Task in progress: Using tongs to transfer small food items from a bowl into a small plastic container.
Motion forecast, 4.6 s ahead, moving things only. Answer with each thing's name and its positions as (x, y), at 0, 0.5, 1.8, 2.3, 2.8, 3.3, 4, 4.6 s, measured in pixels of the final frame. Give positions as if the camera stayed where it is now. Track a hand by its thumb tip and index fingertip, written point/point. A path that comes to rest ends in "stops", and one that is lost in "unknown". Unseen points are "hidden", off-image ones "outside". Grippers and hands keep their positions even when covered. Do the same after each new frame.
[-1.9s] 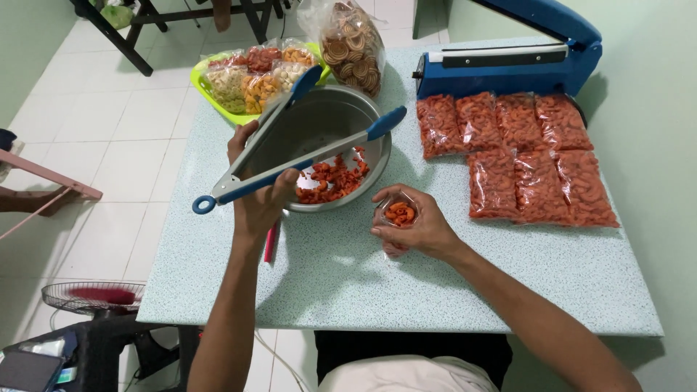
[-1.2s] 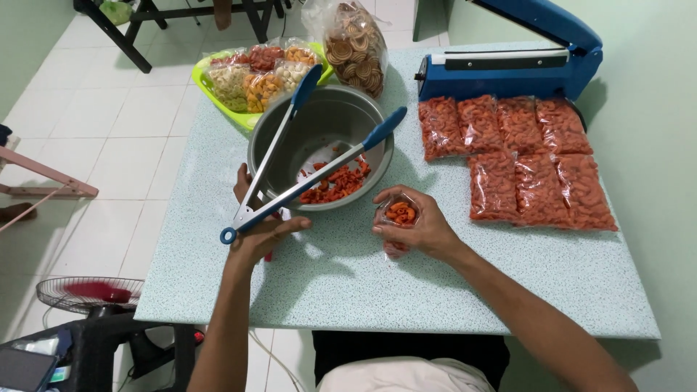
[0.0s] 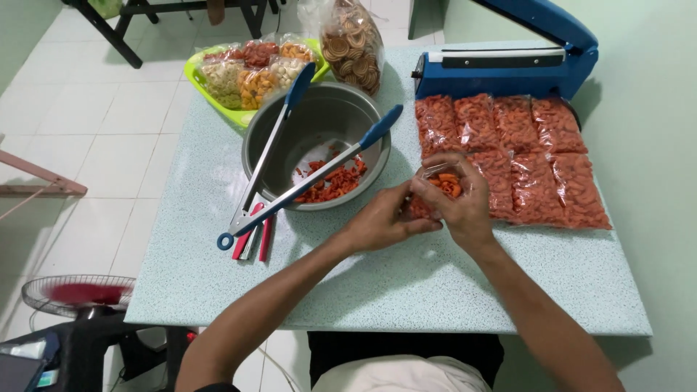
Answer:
small open clear plastic bag of red snacks: (436, 192) (423, 191) (418, 174) (420, 170) (416, 176) (420, 195) (418, 191) (425, 192)
left hand: (440, 235)/(430, 208) (417, 213)/(422, 213) (419, 212)/(418, 204) (420, 209)/(417, 206) (414, 207)/(414, 205) (412, 219)/(424, 193) (413, 214)/(418, 199) (424, 222)/(417, 217)
right hand: (415, 182)/(426, 163) (416, 183)/(405, 165) (413, 193)/(420, 171) (415, 192)/(421, 167) (412, 200)/(411, 171) (448, 224)/(449, 177) (425, 235)/(431, 151) (414, 207)/(406, 197)

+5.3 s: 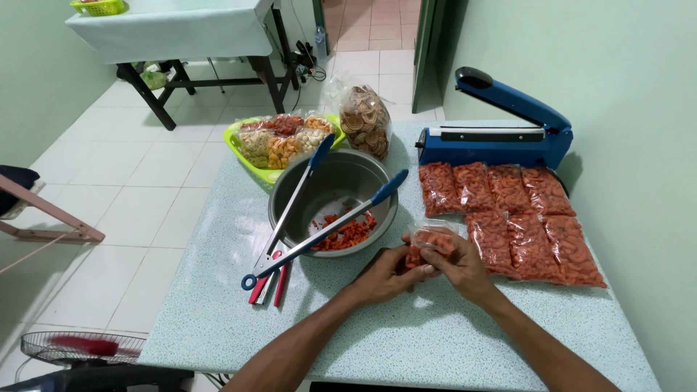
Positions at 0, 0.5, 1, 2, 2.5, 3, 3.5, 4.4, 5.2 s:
right hand: (417, 253)/(411, 248) (428, 253)/(420, 243) (426, 254)/(423, 240) (430, 256)/(427, 234) (428, 259)/(428, 234) (430, 265)/(425, 229) (427, 265)/(424, 240) (429, 251)/(418, 236) (423, 253)/(410, 232)

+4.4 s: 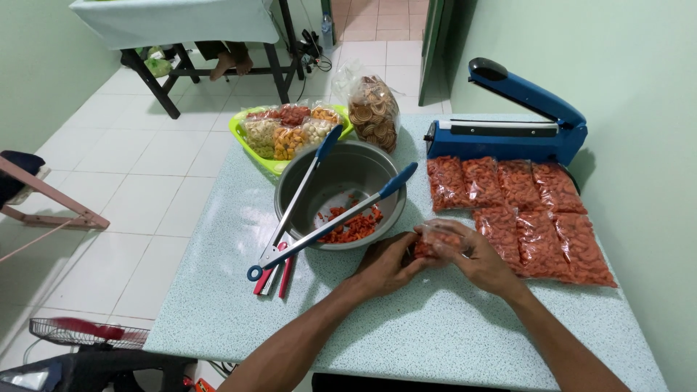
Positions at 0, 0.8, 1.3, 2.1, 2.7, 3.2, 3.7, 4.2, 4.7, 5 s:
left hand: (438, 261)/(431, 256) (433, 271)/(433, 262) (433, 262)/(434, 258) (439, 275)/(433, 268) (440, 273)/(434, 261) (445, 268)/(439, 266) (446, 273)/(436, 266) (442, 256)/(437, 259) (439, 270)/(432, 263) (437, 260)/(430, 257)
right hand: (436, 247)/(425, 231) (431, 249)/(417, 227) (430, 255)/(416, 232) (439, 266)/(431, 242) (443, 264)/(442, 233) (444, 250)/(439, 227) (440, 246)/(431, 235) (439, 246)/(431, 236) (442, 244)/(436, 232) (436, 247)/(434, 229)

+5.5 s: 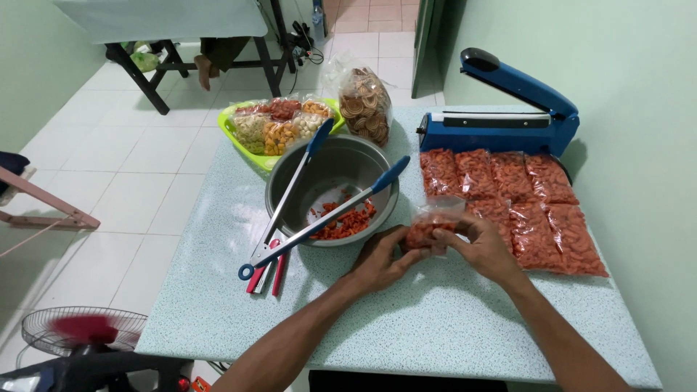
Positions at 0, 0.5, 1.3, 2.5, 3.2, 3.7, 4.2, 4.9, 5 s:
small open clear plastic bag of red snacks: (431, 226) (434, 222) (438, 233) (436, 247) (430, 239) (435, 249) (434, 241) (435, 225) (435, 228)
left hand: (430, 255)/(427, 248) (434, 245)/(429, 246) (433, 265)/(429, 249) (436, 270)/(429, 263) (433, 251)/(428, 251) (436, 270)/(429, 254) (430, 263)/(428, 254) (439, 260)/(428, 255) (442, 262)/(430, 254)
right hand: (439, 237)/(435, 221) (439, 237)/(438, 220) (432, 247)/(433, 215) (430, 245)/(428, 227) (434, 237)/(430, 225) (436, 242)/(439, 232) (437, 238)/(441, 214) (437, 251)/(444, 204) (433, 251)/(441, 209)

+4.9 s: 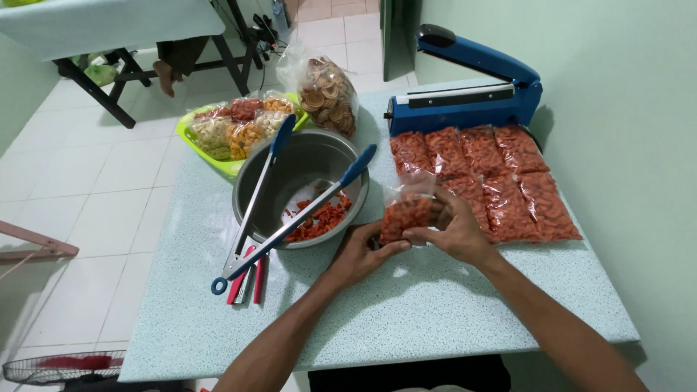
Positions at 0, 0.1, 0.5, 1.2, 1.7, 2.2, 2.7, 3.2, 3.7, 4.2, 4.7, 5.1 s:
small open clear plastic bag of red snacks: (406, 211) (407, 214) (405, 211) (415, 211) (416, 209) (416, 221) (418, 226) (417, 226) (414, 232) (410, 236) stops
left hand: (414, 246)/(403, 243) (417, 248)/(405, 241) (414, 237)/(406, 237) (409, 241)/(407, 234) (411, 242)/(404, 236) (408, 253)/(402, 240) (413, 262)/(403, 248) (413, 264)/(395, 240) (409, 253)/(410, 237) (387, 250)/(403, 242) (410, 268)/(408, 240) (421, 259)/(420, 246)
right hand: (412, 237)/(414, 189) (409, 237)/(412, 194) (412, 227)/(409, 196) (406, 232)/(408, 188) (410, 229)/(411, 206) (395, 249)/(402, 197) (389, 248)/(408, 198) (391, 243)/(407, 205) (391, 259)/(398, 211) (391, 258)/(395, 221) (391, 256)/(395, 223) (391, 258)/(393, 230)

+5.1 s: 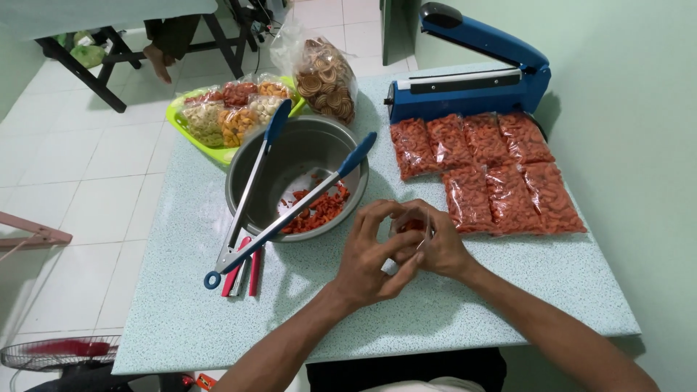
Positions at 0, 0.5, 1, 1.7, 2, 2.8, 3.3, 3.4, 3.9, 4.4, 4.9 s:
metal tongs with blue tips: (294, 211) (294, 211) (294, 211) (294, 211) (294, 211) (294, 211) (275, 220) (261, 226) (192, 195) (244, 170) (238, 178)
left hand: (422, 254)/(421, 241) (417, 257)/(410, 231) (411, 252)/(410, 223) (306, 311)/(313, 319) (181, 324)/(137, 275) (290, 246)/(227, 194) (265, 241)/(217, 204) (255, 236)/(208, 201) (201, 189)/(179, 162) (291, 195)/(229, 127) (291, 198)/(240, 149)
right hand: (390, 252)/(393, 222) (393, 259)/(395, 211) (386, 254)/(395, 197) (383, 244)/(391, 204) (383, 247)/(391, 207) stops

